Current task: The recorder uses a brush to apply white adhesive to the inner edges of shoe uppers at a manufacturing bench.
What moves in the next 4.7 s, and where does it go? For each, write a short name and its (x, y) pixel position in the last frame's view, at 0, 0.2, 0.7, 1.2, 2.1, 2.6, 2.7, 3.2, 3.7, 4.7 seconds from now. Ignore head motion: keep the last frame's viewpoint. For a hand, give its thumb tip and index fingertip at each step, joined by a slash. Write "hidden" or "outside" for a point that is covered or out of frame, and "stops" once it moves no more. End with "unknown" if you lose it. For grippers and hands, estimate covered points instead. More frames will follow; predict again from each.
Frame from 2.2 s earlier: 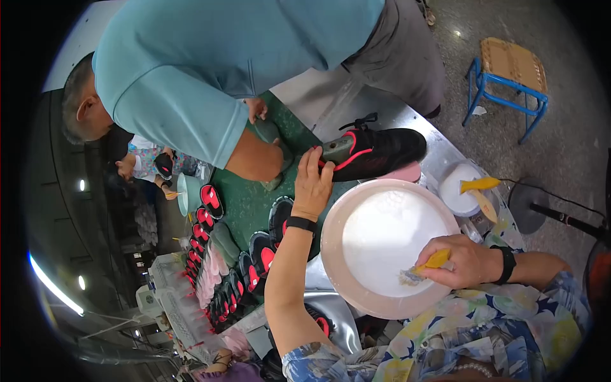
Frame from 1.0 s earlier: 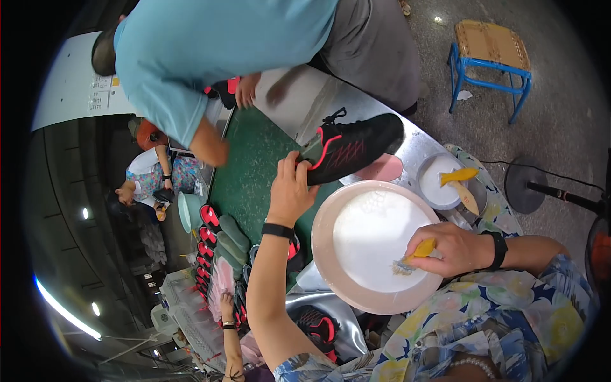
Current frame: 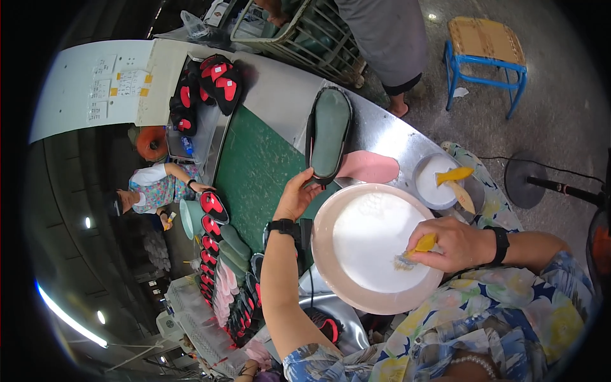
yellow-handled glue brush: (416, 250) (414, 254) (421, 258) (426, 249) (376, 277) (325, 265) (330, 250) (355, 275) (344, 314) (344, 292)
black and red shoe upper: (328, 134) (341, 134) (336, 131) stops
black and red shoe upper: (323, 327) (323, 327) (323, 327) (312, 335) (291, 358) (327, 336) (323, 333) (302, 318) (352, 341) (343, 320)
left hand: (309, 169)/(317, 170) (345, 172)/(336, 175) (308, 176)/(290, 168) (318, 328)/(295, 317) (272, 352)/(275, 332) (284, 331)/(294, 307) (289, 331)/(300, 307) (308, 307)/(312, 281) (318, 312)/(327, 289) (315, 306)/(320, 288)
right hand: (415, 259)/(416, 248) (413, 263)/(414, 250) (418, 270)/(416, 257) (427, 248)/(423, 244) (384, 281)/(376, 271) (328, 281)/(331, 262) (328, 270)/(334, 246) (343, 279)/(353, 263) (348, 326)/(342, 314) (346, 305)/(341, 296)

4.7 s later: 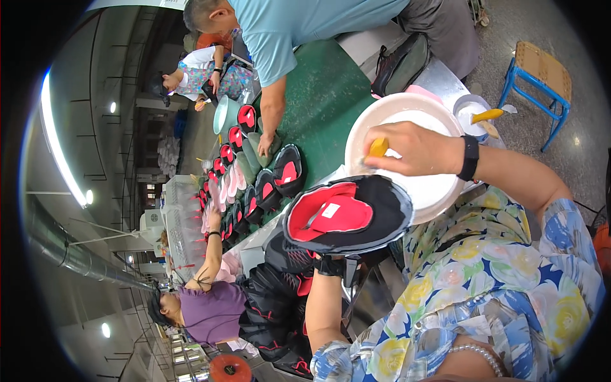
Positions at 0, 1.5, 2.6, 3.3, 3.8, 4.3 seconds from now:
yellow-handled glue brush: (376, 151) (430, 145) (406, 169) (380, 119) (391, 143) (389, 141)
black and red shoe upper: (348, 214) (310, 158) (288, 173) stops
black and red shoe upper: (288, 253) (288, 253) (285, 249) (340, 193) (327, 168) (358, 200)
left hand: (323, 200)/(334, 188) (315, 169)/(306, 163) (272, 257)/(260, 244) (310, 190)/(306, 175) (328, 188)/(304, 179) (333, 200)/(327, 188)
right hand: (372, 167)/(372, 156) (431, 142)/(432, 137) (410, 181)/(409, 171) (374, 132)/(382, 117) (383, 138)/(390, 138) (386, 153)/(385, 141)

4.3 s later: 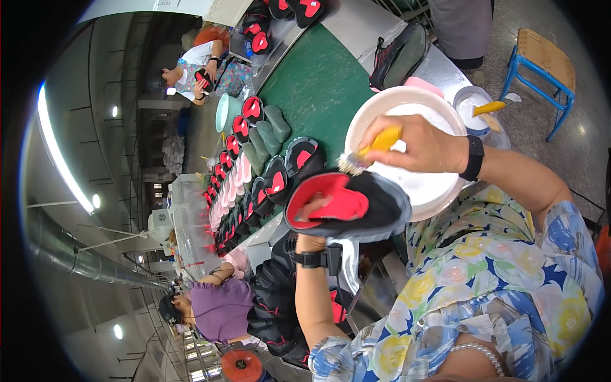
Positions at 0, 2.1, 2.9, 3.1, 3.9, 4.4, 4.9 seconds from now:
yellow-handled glue brush: (372, 150) (425, 140) (437, 141) (415, 153) (387, 184) (364, 125) (391, 119)
black and red shoe upper: (347, 205) (304, 162) (307, 154) stops
black and red shoe upper: (286, 252) (286, 252) (289, 247) (302, 253) (338, 249) (339, 210) (341, 163)
left hand: (327, 202)/(321, 191) (316, 169)/(299, 167) (314, 236)/(298, 226) (313, 250)/(306, 244) (333, 240)/(330, 231) (293, 207)/(294, 184) (327, 178)/(327, 156)
right hand: (370, 162)/(369, 150) (426, 136)/(425, 131) (432, 130)/(433, 128) (413, 155)/(416, 148) (397, 192)/(394, 181) (366, 139)/(367, 126) (381, 124)/(394, 117)

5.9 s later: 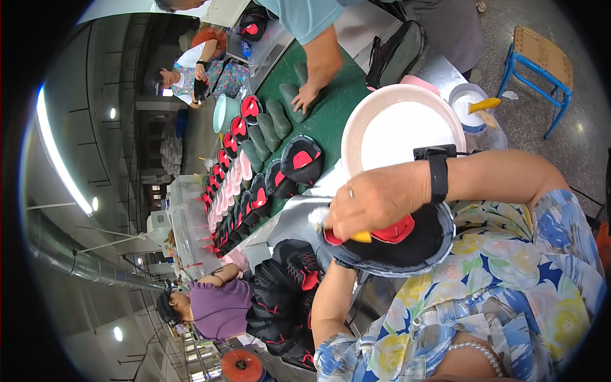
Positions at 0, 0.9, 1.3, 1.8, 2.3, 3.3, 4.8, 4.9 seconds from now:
yellow-handled glue brush: (351, 234) (367, 165) (400, 133) (426, 137) (425, 138) (427, 159) (381, 167) (385, 174)
black and red shoe upper: (391, 237) (363, 219) (305, 192) (318, 137) (307, 141) (304, 154) stops
black and red shoe upper: (298, 265) (298, 265) (298, 265) (298, 265) (298, 265) (299, 270) (268, 291) (276, 281)
left hand: (342, 207)/(340, 187) (321, 218)/(321, 199) (291, 202)/(291, 185) (329, 156)/(318, 152) (332, 153)/(333, 149) (308, 255)/(304, 251) (269, 301)/(256, 289) (263, 291)/(259, 275)
right hand: (357, 235)/(347, 235) (369, 177)/(368, 164) (400, 142)/(400, 132) (428, 141)/(427, 133) (428, 139)/(426, 132) (429, 155)/(426, 149) (390, 171)/(391, 162) (396, 177)/(395, 168)

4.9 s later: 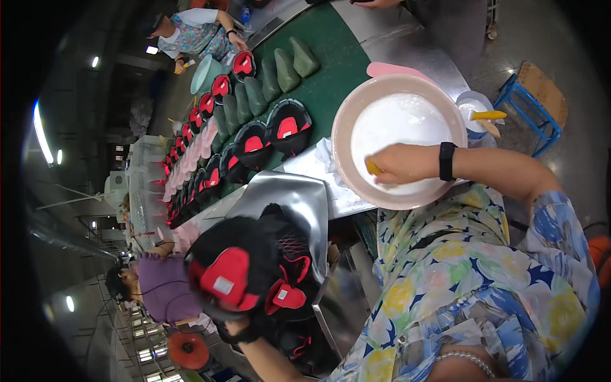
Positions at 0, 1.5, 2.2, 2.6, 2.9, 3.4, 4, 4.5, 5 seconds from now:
yellow-handled glue brush: (372, 167) (402, 127) (375, 132) (401, 122) (391, 148) (397, 112) (411, 132) (395, 178) (432, 136)
black and red shoe upper: (232, 267) hidden hidden hidden hidden hidden hidden hidden (255, 163)
right hand: (384, 173)/(383, 163) (394, 124)/(399, 127) (369, 149)/(371, 132) (392, 133)/(398, 127) (392, 159)/(392, 144) (395, 128)/(397, 114) (405, 142)/(407, 131) (395, 190)/(394, 178) (434, 137)/(436, 130)

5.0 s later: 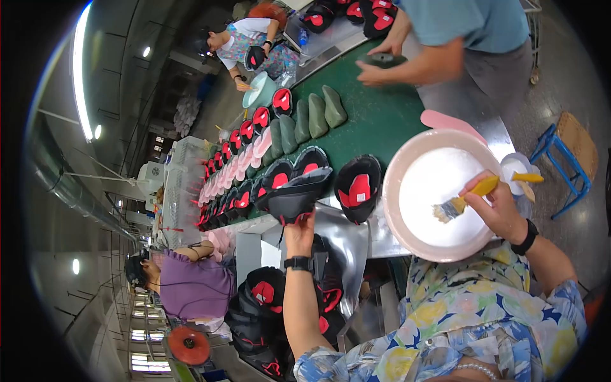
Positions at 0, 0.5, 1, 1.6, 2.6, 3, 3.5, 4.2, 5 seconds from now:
yellow-handled glue brush: (466, 198) (477, 188) (475, 191) (475, 196) (456, 190) (456, 151) (468, 143) (465, 175) (456, 164)
black and red shoe upper: (357, 188) (357, 188) (357, 188) (361, 183) (338, 213) (389, 207) (421, 186) (440, 163) (462, 228)
black and red shoe upper: (298, 194) (346, 155) (337, 161) (343, 156) stops
left hand: (289, 207)/(292, 198) (333, 175)/(336, 168) (338, 177)/(341, 172) (359, 196)/(343, 180) (318, 205)/(318, 197) (354, 190)/(356, 183) (366, 169)/(363, 158) (397, 166)/(372, 145) (433, 222)/(439, 214)
right hand: (468, 199)/(470, 192) (480, 189)/(479, 182) (477, 192)/(477, 184) (474, 196)/(476, 190) (456, 202)/(456, 192) (454, 163)/(454, 151) (465, 140)/(473, 141) (462, 169)/(461, 177) (456, 180)/(457, 170)

